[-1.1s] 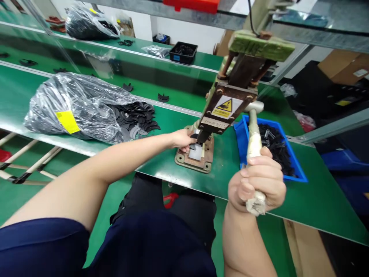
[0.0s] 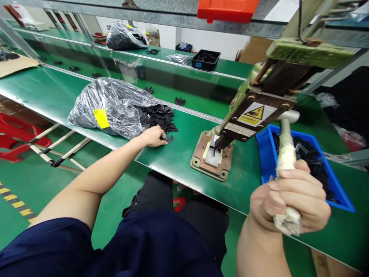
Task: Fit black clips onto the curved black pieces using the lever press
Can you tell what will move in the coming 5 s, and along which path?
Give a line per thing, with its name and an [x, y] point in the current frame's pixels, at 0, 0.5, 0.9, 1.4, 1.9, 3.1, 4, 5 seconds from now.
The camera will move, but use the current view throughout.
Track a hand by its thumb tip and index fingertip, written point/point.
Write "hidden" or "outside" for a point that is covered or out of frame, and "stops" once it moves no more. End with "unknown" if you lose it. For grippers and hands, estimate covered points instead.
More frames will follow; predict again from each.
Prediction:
tape-wrapped press lever: [286, 158] [287, 158] [289, 157] [286, 158] [281, 155] outside outside outside
curved black piece: [214, 149] [214, 149] [214, 149] [214, 149] [214, 149] [211, 148] [207, 171] [211, 181]
curved black piece: [169, 139] [175, 144] [180, 139] [200, 141] [207, 141] [201, 148] [193, 172] [213, 190]
small black clip: [213, 148] [213, 148] [213, 148] [213, 148] [213, 148] [211, 149] [214, 175] [224, 189]
left hand: [166, 144]/[164, 139] [173, 149]/[172, 140] [178, 145]/[175, 143] [201, 144]/[194, 141] [213, 146]/[206, 145] [212, 147]/[201, 148] [213, 168]/[200, 167] [215, 173]/[203, 170]
right hand: [274, 197]/[274, 199] [272, 196]/[272, 198] [275, 197]/[273, 198] [275, 196]/[272, 198] [276, 196]/[273, 195] [368, 146]/outside [209, 175]/[211, 168] [213, 184]/[214, 178]

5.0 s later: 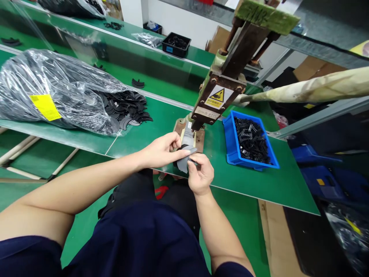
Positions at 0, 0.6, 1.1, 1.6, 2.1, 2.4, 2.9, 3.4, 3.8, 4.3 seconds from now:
tape-wrapped press lever: [306, 90] [306, 90] [306, 90] [306, 90] [306, 90] [306, 90] [306, 90] [306, 90] [306, 90] [364, 84]
curved black piece: [182, 156] [173, 106] [174, 91] stops
curved black piece: [183, 162] [173, 104] [174, 91] stops
small black clip: [193, 161] [173, 104] [175, 88] stops
small black clip: hidden hidden hidden hidden [249, 143] [259, 147] [189, 162] [185, 166] [188, 156] [188, 134]
left hand: [189, 154]/[179, 152] [175, 106]/[170, 107] [173, 106]/[172, 107] [172, 126]/[168, 130] [173, 128]/[169, 131] [173, 127]/[169, 130] [176, 159]/[177, 154] [181, 168]/[181, 167] [185, 163]/[185, 154] [187, 134]/[187, 134]
right hand: [189, 164]/[189, 158] [209, 162]/[211, 158] [210, 163]/[206, 160] [260, 148]/[258, 146] [247, 145]/[251, 145] [256, 148]/[260, 142] [194, 168]/[195, 163] [187, 171]/[186, 165] [196, 163]/[195, 153] unknown

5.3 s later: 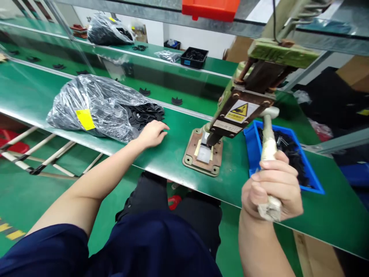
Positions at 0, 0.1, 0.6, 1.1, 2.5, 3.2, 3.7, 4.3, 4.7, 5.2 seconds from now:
curved black piece: [162, 134] [162, 134] [164, 132] [179, 131] [203, 144] [204, 144] stops
curved black piece: hidden hidden hidden hidden hidden hidden hidden [146, 129] [156, 134] [180, 138]
left hand: [166, 133]/[169, 130] [156, 131]/[159, 127] [159, 133]/[163, 130] [176, 136]/[178, 135] [211, 143]/[201, 142] [210, 148]/[207, 144] [174, 143]/[174, 140] [148, 135]/[143, 127] [154, 141]/[149, 136] [184, 142]/[178, 140]

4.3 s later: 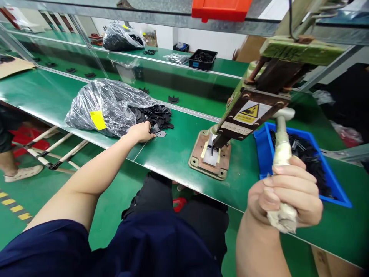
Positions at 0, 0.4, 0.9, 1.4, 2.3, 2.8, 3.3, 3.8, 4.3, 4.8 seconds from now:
tape-wrapped press lever: [283, 152] [283, 154] [283, 152] [283, 155] [283, 155] [283, 155] outside outside stops
small black clip: [212, 148] [212, 148] [212, 148] [212, 148] [212, 148] [212, 148] [211, 150] [213, 172] [216, 174] [210, 177]
curved black piece: [212, 148] [212, 148] [212, 148] [212, 148] [212, 148] [212, 148] [210, 148] [212, 173] [211, 170] [205, 171]
curved black piece: [153, 131] [162, 135] [186, 140] [205, 145] [205, 144] [204, 145] [202, 147] [202, 166] [202, 166] [200, 177]
left hand: [155, 136]/[150, 128] [161, 142]/[155, 137] [190, 144]/[184, 142] [209, 145]/[203, 146] [210, 146]/[203, 143] [212, 148]/[204, 145] [211, 146]/[202, 146] [210, 169]/[199, 167] [213, 170]/[200, 167] [205, 173]/[193, 174]
right hand: [265, 191]/[268, 193] [266, 192]/[268, 193] [269, 192]/[269, 194] [272, 195]/[274, 198] [275, 195]/[275, 199] [274, 192]/[271, 197] outside [203, 170]/[206, 169] [207, 175]/[209, 170] [206, 182]/[206, 177]

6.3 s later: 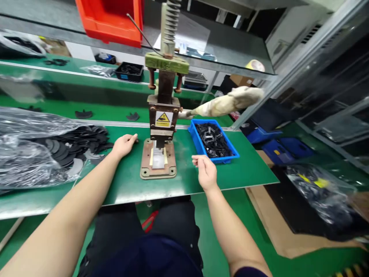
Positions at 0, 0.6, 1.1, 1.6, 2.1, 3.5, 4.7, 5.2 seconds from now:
tape-wrapped press lever: [225, 104] [225, 104] [225, 104] [225, 104] [225, 104] [197, 141] [195, 139] [194, 140]
small black clip: hidden [209, 145] [212, 147] [159, 184] [155, 189] [159, 150] stops
curved black piece: hidden hidden [93, 161] [93, 161] [93, 161] [93, 161] [103, 156] [111, 156]
left hand: [136, 136]/[137, 142] [137, 142]/[137, 148] [130, 143]/[131, 146] [147, 192]/[147, 181] [155, 183]/[153, 188] [156, 152]/[157, 152] [106, 161]/[103, 153] [122, 160]/[112, 161]
right hand: [198, 159]/[192, 157] [205, 145]/[208, 142] [214, 147]/[214, 143] [163, 187]/[161, 182] [162, 189]/[157, 183] [190, 173]/[191, 175] [186, 176]/[191, 177] [185, 178]/[190, 178]

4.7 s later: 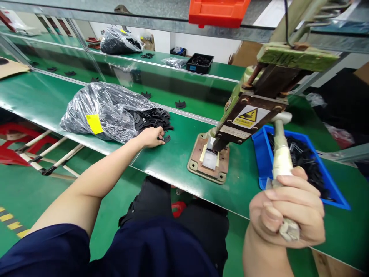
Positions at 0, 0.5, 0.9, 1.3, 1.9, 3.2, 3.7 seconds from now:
curved black piece: [165, 139] [173, 142] [201, 149] [210, 148] [211, 146] [210, 153] [210, 153]
left hand: [163, 144]/[162, 137] [176, 148]/[169, 146] [202, 149]/[193, 146] [215, 150]/[205, 147] [216, 153]/[207, 149] [203, 147]/[196, 141] [209, 148]/[202, 147]
right hand: [267, 205]/[267, 208] [268, 208]/[266, 208] [270, 207]/[267, 209] [273, 210]/[267, 209] [269, 208]/[267, 210] stops

